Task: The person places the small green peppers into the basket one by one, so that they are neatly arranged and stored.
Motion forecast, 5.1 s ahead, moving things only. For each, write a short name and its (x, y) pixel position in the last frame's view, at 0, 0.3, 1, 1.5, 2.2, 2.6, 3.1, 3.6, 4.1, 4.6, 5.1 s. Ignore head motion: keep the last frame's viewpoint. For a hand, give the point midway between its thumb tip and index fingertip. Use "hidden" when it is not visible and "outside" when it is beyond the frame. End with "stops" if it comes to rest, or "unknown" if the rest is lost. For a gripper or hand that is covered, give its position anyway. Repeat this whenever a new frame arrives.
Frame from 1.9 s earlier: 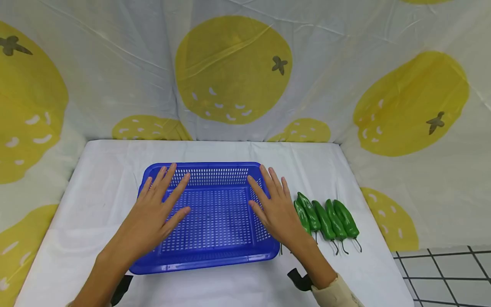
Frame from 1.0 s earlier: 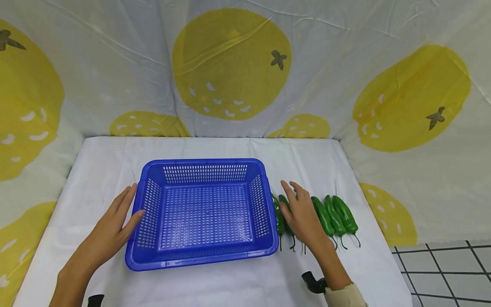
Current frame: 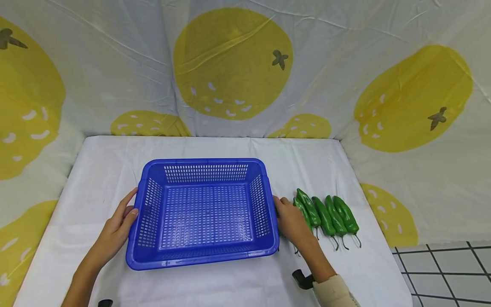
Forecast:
small green pepper: (280, 213) (281, 210) (282, 204) (284, 195) (266, 183) (247, 183) (232, 182) (217, 181) (198, 188) (183, 195) (178, 197)
right hand: (276, 205) (277, 205) (285, 194) (286, 185) (268, 173) (247, 173) (230, 174) (214, 173) (191, 183) (177, 189) (173, 191)

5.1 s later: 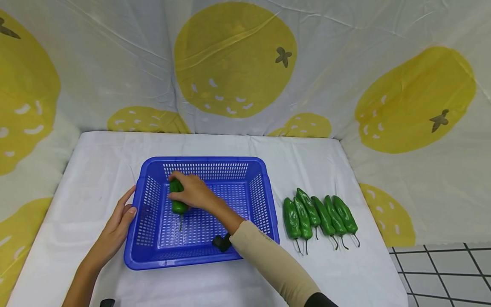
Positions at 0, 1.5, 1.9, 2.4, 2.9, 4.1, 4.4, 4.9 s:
small green pepper: (177, 196) (167, 204) stops
right hand: (172, 189) (171, 192) (193, 180) (235, 177) (285, 181) (298, 213) (294, 213) (289, 215)

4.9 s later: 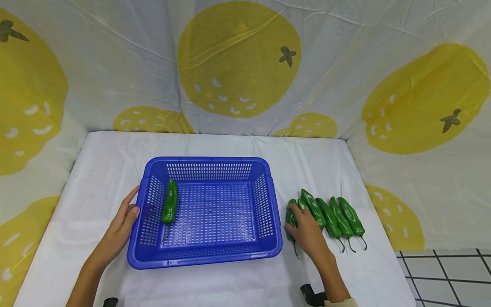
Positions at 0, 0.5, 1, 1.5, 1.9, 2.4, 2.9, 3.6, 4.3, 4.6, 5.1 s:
small green pepper: (292, 220) (296, 214) (298, 204) (293, 192) (283, 186) (260, 179) (246, 178) (229, 183) (211, 190) (206, 191) (196, 194)
right hand: (292, 216) (297, 210) (299, 199) (294, 187) (283, 181) (259, 175) (245, 175) (226, 182) (206, 189) (201, 190) (191, 192)

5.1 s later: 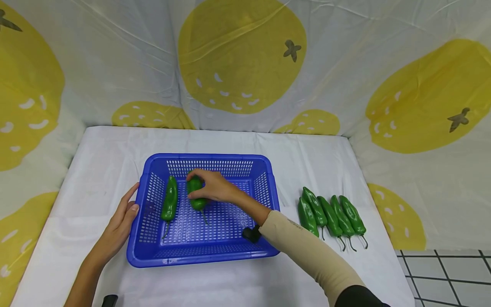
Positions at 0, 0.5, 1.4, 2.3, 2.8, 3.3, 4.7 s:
small green pepper: (196, 192) (189, 198) (186, 200) stops
right hand: (192, 190) (185, 195) (190, 185) (231, 171) (271, 172) (297, 187) (309, 209)

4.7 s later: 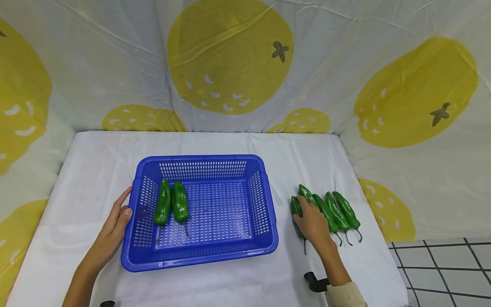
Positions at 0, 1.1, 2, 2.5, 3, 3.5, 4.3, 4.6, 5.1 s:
small green pepper: (298, 217) (300, 209) (289, 196) (280, 190) (269, 186) (255, 186) (230, 191) (222, 190) (212, 191)
right hand: (302, 206) (304, 197) (293, 183) (283, 176) (270, 172) (256, 173) (227, 178) (218, 178) (208, 180)

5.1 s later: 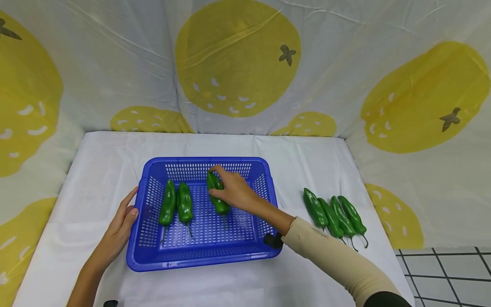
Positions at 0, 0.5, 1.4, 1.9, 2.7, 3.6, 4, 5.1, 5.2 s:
small green pepper: (217, 193) (209, 193) (199, 199) stops
right hand: (213, 182) (206, 184) (199, 192) (202, 188) (232, 176) (294, 185) (313, 198) (314, 207) (314, 207)

